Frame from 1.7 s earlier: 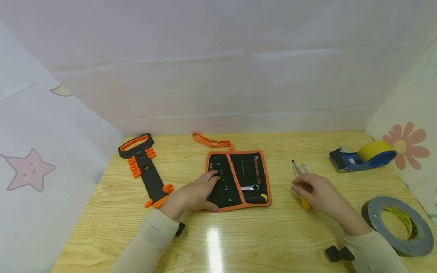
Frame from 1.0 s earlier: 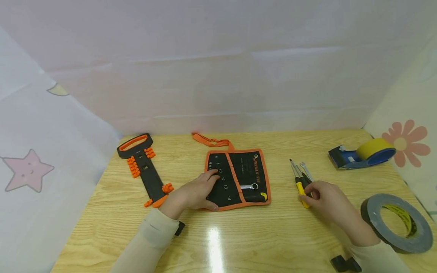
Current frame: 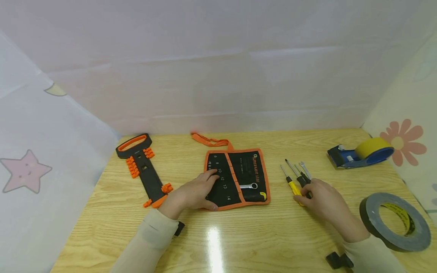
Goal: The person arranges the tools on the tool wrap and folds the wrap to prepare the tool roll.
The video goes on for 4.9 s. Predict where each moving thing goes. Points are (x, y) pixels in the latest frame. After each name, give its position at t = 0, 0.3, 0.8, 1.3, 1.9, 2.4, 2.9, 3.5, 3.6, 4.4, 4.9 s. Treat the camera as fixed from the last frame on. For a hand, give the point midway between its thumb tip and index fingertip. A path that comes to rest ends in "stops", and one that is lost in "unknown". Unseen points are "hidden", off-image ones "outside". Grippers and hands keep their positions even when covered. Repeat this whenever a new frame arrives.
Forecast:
yellow-handled screwdriver: (294, 187) (292, 186) (290, 181) (286, 176) (275, 176) (265, 177) (260, 177) (255, 177) (254, 177) (247, 176) (245, 176)
right hand: (291, 199) (292, 198) (293, 189) (292, 183) (281, 180) (270, 179) (263, 179) (258, 178) (258, 178) (250, 176) (248, 176)

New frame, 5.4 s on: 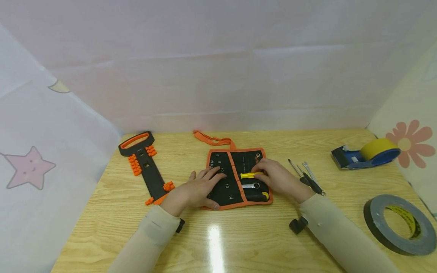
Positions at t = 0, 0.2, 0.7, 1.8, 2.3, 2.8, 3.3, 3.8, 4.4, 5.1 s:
black and yellow screwdriver: (302, 179) (302, 179) (302, 179) (302, 179) (302, 179) (302, 179) (308, 181) (308, 181) (311, 178) (310, 169)
right hand: (247, 175) (246, 175) (245, 176) (267, 175) (285, 177) (297, 184) (306, 193) (306, 194) (308, 188) (311, 177)

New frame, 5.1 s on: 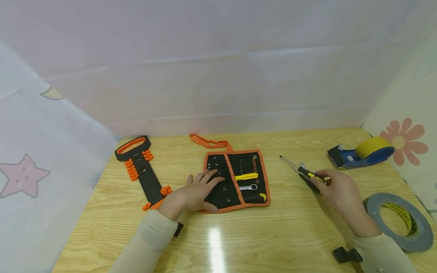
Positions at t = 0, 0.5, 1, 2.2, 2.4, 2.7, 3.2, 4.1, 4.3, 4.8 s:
black and yellow screwdriver: (302, 171) (295, 168) (284, 167) (265, 167) (263, 167) (260, 167) (258, 167) (248, 167) (247, 167) (244, 168)
right hand: (308, 177) (302, 173) (291, 169) (270, 165) (268, 164) (266, 163) (261, 164) (249, 166) (247, 166) (244, 166)

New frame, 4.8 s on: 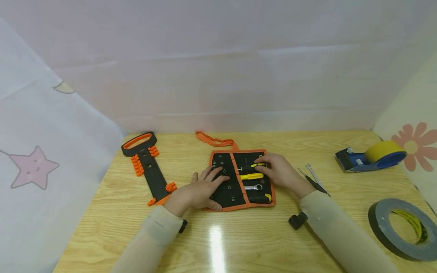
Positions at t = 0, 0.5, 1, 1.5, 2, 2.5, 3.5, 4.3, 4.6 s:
right hand: (250, 166) (246, 167) (247, 167) (261, 167) (276, 171) (292, 173) (312, 188) (310, 184) (310, 180)

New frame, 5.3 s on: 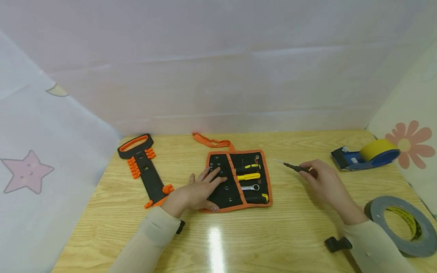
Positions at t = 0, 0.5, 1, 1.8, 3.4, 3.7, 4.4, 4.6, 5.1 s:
slim black screwdriver: (295, 168) (280, 163) (267, 161) (253, 160) (239, 161) stops
right hand: (295, 170) (281, 165) (268, 162) (252, 158) (236, 161) (235, 162) (235, 162) (238, 161) (254, 162)

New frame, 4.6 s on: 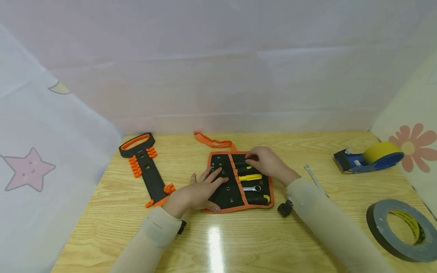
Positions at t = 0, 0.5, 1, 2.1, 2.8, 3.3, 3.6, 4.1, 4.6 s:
small silver wrench: (316, 181) (316, 181) hidden (318, 181) (316, 179) (311, 173) (308, 171) (300, 168) (286, 164)
right hand: (240, 161) (256, 163) (280, 168) (317, 189) (318, 186) (313, 180) (310, 179) (301, 173) (287, 168)

